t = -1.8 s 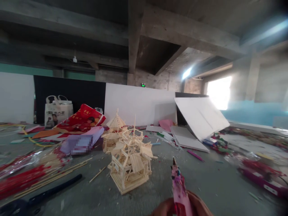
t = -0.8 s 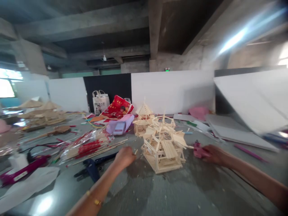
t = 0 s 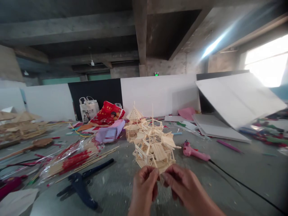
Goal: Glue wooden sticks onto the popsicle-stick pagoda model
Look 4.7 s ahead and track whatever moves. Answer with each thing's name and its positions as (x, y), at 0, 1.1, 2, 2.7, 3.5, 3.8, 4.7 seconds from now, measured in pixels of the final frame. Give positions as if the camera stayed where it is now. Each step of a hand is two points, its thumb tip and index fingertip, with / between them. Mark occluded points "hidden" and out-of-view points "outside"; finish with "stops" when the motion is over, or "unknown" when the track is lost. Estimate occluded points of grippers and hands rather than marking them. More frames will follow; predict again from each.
short wooden stick: (157, 169) (126, 173) (150, 172) (151, 171) (151, 171) (150, 172) (154, 172)
left hand: (158, 168)/(158, 177) (127, 170)/(129, 175) (145, 174)/(147, 180) (151, 176)/(151, 184) (150, 176)/(152, 183) (150, 177)/(151, 184) (143, 185)/(144, 187)
right hand: (165, 173)/(167, 182) (166, 177)/(166, 174) (157, 163)/(160, 179) (157, 164)/(160, 177) (155, 164)/(158, 176) (155, 165)/(155, 174) (153, 184)/(154, 195)

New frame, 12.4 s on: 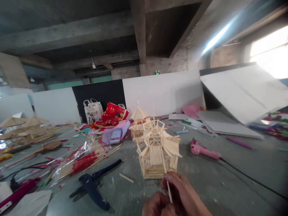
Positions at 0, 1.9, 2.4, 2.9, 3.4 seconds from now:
long wooden stick: (168, 185) (169, 184) (155, 189) (138, 195) (134, 196)
right hand: (165, 175)/(165, 188) (165, 165)/(159, 170) unknown

